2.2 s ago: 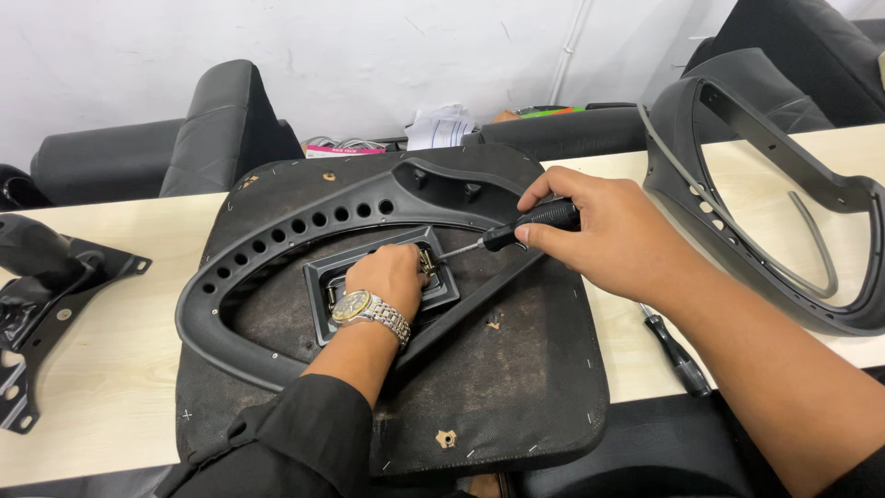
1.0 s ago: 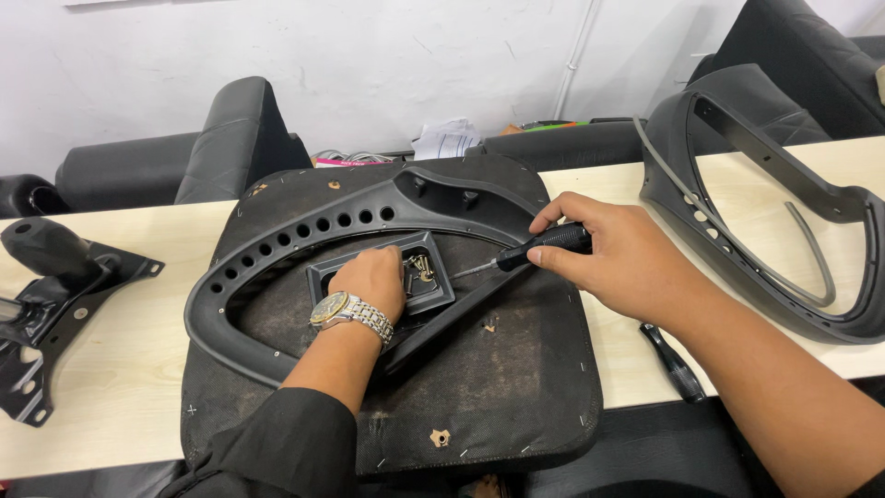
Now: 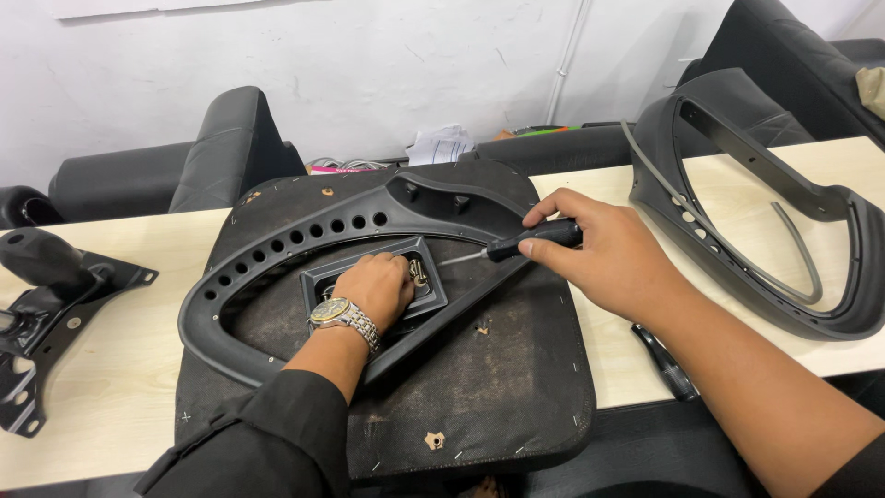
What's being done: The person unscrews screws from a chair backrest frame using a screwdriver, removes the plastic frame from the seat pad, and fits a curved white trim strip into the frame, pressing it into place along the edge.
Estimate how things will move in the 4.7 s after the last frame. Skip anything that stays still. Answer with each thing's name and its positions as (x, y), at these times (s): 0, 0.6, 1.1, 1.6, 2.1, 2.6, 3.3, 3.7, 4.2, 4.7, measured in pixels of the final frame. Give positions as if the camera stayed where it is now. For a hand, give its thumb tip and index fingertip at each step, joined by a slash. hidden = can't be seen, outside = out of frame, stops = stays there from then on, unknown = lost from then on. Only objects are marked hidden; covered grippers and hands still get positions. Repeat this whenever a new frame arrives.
black-handled screwdriver: (514, 246) (519, 196) (513, 217) (513, 302) (466, 346) (453, 246) (440, 288) (461, 306) stops
black plastic armrest frame with holes: (358, 220) (349, 221) (347, 219) (390, 204) (390, 209) (387, 218) stops
grey tray of screws: (375, 288) (375, 288) (375, 288) (367, 294) (296, 332) stops
small silver screw: hidden hidden (217, 296) (286, 294) (359, 291) (437, 288) (416, 289) (366, 268) (366, 275) (359, 272)
left hand: (411, 285)/(401, 280) (308, 280)/(302, 287) (235, 297)/(247, 304) (257, 218)/(265, 229) (352, 237)/(359, 246) (435, 288)/(442, 307) (406, 283)/(419, 291) (354, 265)/(370, 273) (361, 269)/(375, 277) (352, 270)/(365, 274)
right hand: (528, 251)/(537, 230) (533, 213)/(536, 194) (541, 250)/(538, 214) (535, 343)/(543, 344) (475, 387)/(487, 406) (446, 298)/(445, 294) (441, 329)/(444, 294) (497, 333)/(486, 306) (514, 346)/(498, 313) (500, 348)/(487, 312)

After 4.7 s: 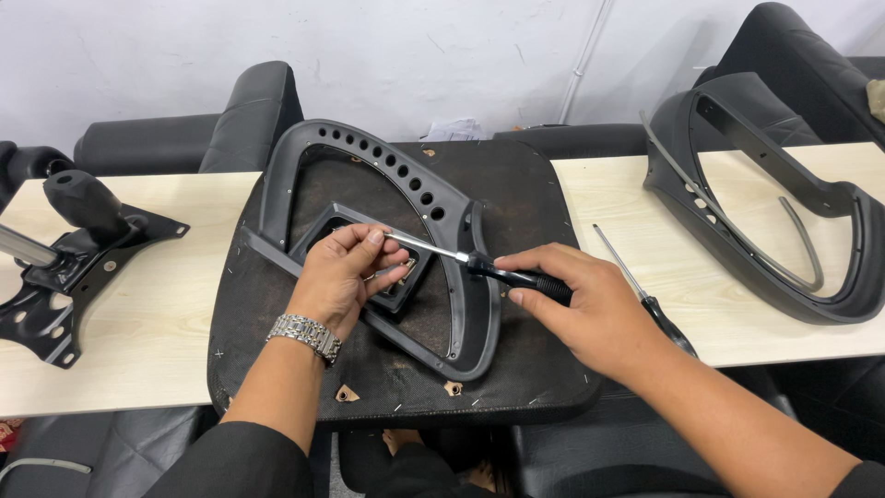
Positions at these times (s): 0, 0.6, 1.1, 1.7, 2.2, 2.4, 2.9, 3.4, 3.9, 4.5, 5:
black-handled screwdriver: (480, 264) (484, 259) (497, 216) (485, 252) (478, 263) (473, 268) (464, 269) (471, 235) (463, 266) (454, 253) (453, 257)
small silver screw: (383, 232) (390, 232) (409, 232) (450, 286) (448, 292) (445, 293) hidden hidden hidden hidden hidden
left hand: (377, 230)/(388, 235) (383, 230)/(396, 234) (398, 232)/(410, 240) (439, 281)/(441, 265) (443, 274)/(445, 269) (443, 273)/(449, 268) (445, 277)/(450, 273) (441, 282)/(438, 292) (439, 300)/(447, 298) (444, 286)/(448, 289) (444, 282)/(447, 289)
right hand: (512, 296)/(501, 267) (527, 274)/(513, 252) (528, 193)/(531, 199) (487, 235)/(499, 227) (476, 246)/(490, 239) (474, 249)/(488, 241) (454, 251)/(463, 233) (458, 245)/(464, 230) (467, 248)/(449, 217) (440, 232)/(439, 203) (431, 235)/(441, 207)

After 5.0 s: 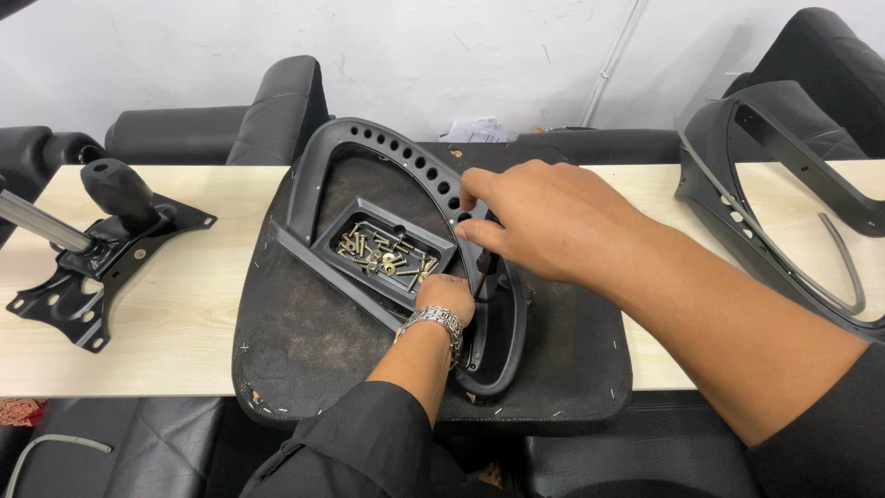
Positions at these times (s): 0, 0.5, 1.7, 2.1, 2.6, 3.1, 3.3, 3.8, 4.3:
black plastic armrest frame with holes: (442, 187) (443, 184) (443, 186) (441, 187) (434, 173) stops
left hand: (464, 282)/(466, 289) (457, 287)/(463, 286) (458, 288)/(464, 289) (463, 279)/(464, 289) (465, 281)/(467, 291) (462, 283)/(462, 289) (463, 287)/(468, 284) (461, 306)/(463, 290) (463, 293)/(479, 292)
right hand: (467, 236)/(476, 208) (468, 227)/(473, 213) (463, 231)/(484, 224) (467, 239)/(462, 224) (471, 259)/(448, 206) (469, 270)/(428, 238) (473, 240)/(487, 220) (463, 251)/(470, 231) (476, 220)/(465, 214)

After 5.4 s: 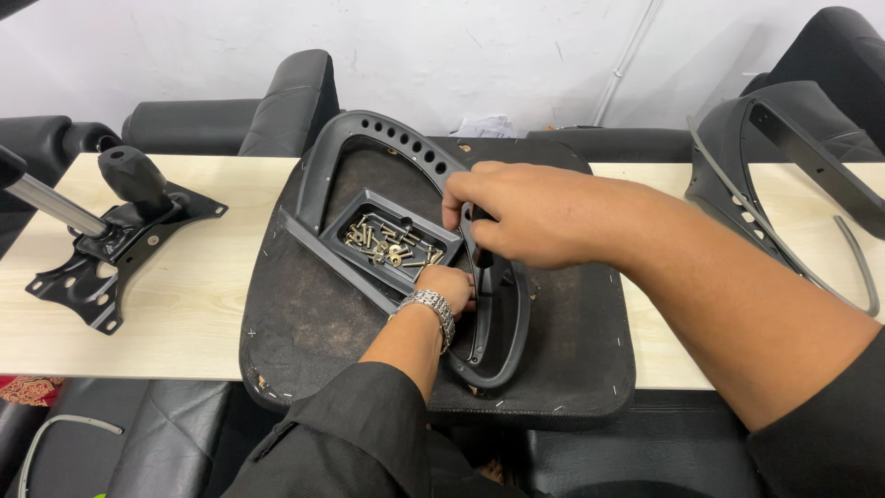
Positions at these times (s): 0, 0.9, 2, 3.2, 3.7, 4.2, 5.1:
black-handled screwdriver: (483, 255) (486, 255) (480, 247) (540, 260) (533, 275) (528, 262) (491, 252)
left hand: (464, 277)/(479, 285) (463, 277)/(479, 286) (463, 283)/(477, 291) (386, 244)/(380, 238) (406, 251)/(403, 253) (424, 257)/(414, 249) (397, 197)/(406, 208)
right hand: (480, 230)/(457, 221) (479, 236)/(474, 206) (478, 255)/(474, 233) (583, 273)/(580, 245) (568, 317)/(570, 302) (560, 309)/(563, 285) (507, 289)/(506, 267)

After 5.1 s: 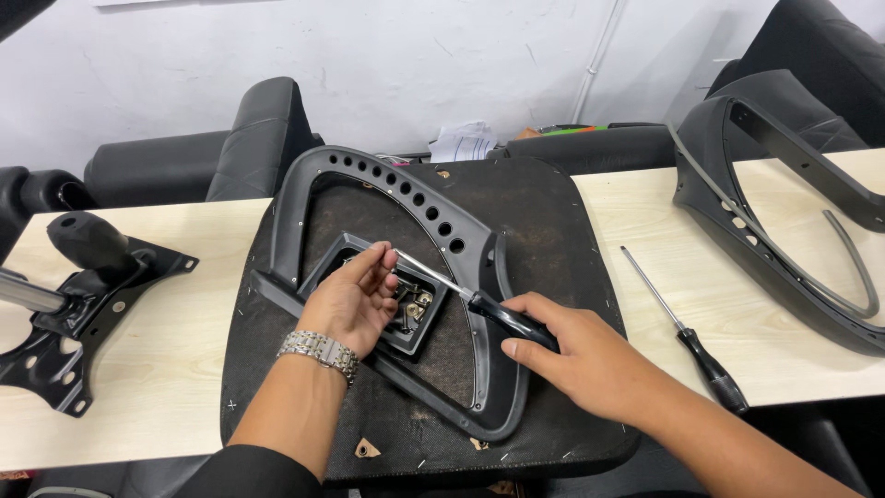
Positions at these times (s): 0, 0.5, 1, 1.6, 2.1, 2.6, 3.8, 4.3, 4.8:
black-handled screwdriver: (481, 303) (485, 321) (489, 329) (476, 324) (468, 330) (476, 325) (488, 332) (488, 309) (487, 313)
small silver screw: (393, 249) (398, 267) (398, 269) (386, 263) (380, 266) (389, 253) (409, 242) (399, 234) (397, 244)
left hand: (376, 243)/(386, 253) (382, 254)/(386, 261) (387, 260)/(389, 264) (373, 253)/(384, 254) (368, 248)/(373, 233) (379, 250)/(379, 236) (404, 239)/(401, 227) (394, 237)/(404, 225) (389, 241)/(401, 241)
right hand: (502, 346)/(499, 315) (503, 368)/(500, 337) (511, 375)/(506, 340) (495, 371)/(496, 333) (489, 380)/(488, 333) (494, 375)/(496, 328) (515, 359)/(478, 360) (522, 349)/(500, 321) (528, 348)/(501, 321)

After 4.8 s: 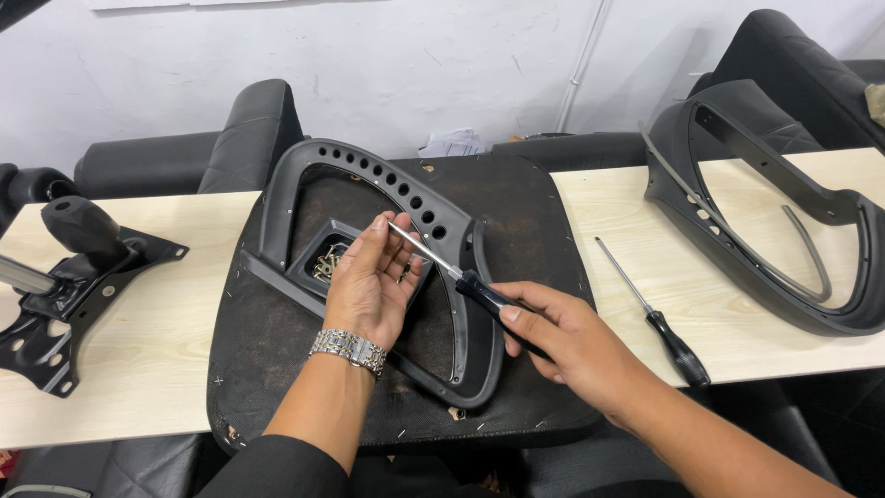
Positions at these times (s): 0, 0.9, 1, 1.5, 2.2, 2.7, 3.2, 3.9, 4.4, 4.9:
black-handled screwdriver: (470, 285) (547, 239) (545, 254) (519, 308) (522, 316) (516, 316) (512, 324) (510, 330) (501, 319) (491, 331)
small silver screw: (387, 223) (452, 278) (459, 297) (457, 354) (467, 355) (457, 358) (457, 359) stops
left hand: (380, 219)/(391, 220) (427, 337)/(435, 338) (462, 380)/(419, 364) (458, 406)/(441, 368) (467, 408)/(449, 350) (450, 382)/(446, 360) stops
right hand: (507, 314)/(483, 294) (561, 240)/(577, 209) (550, 248)/(568, 222) (516, 312)/(530, 278) (509, 322)/(533, 284) (509, 323)/(530, 287) (500, 334)/(517, 298) (497, 355)/(501, 311) (481, 325)/(510, 295) (485, 306)/(501, 290)

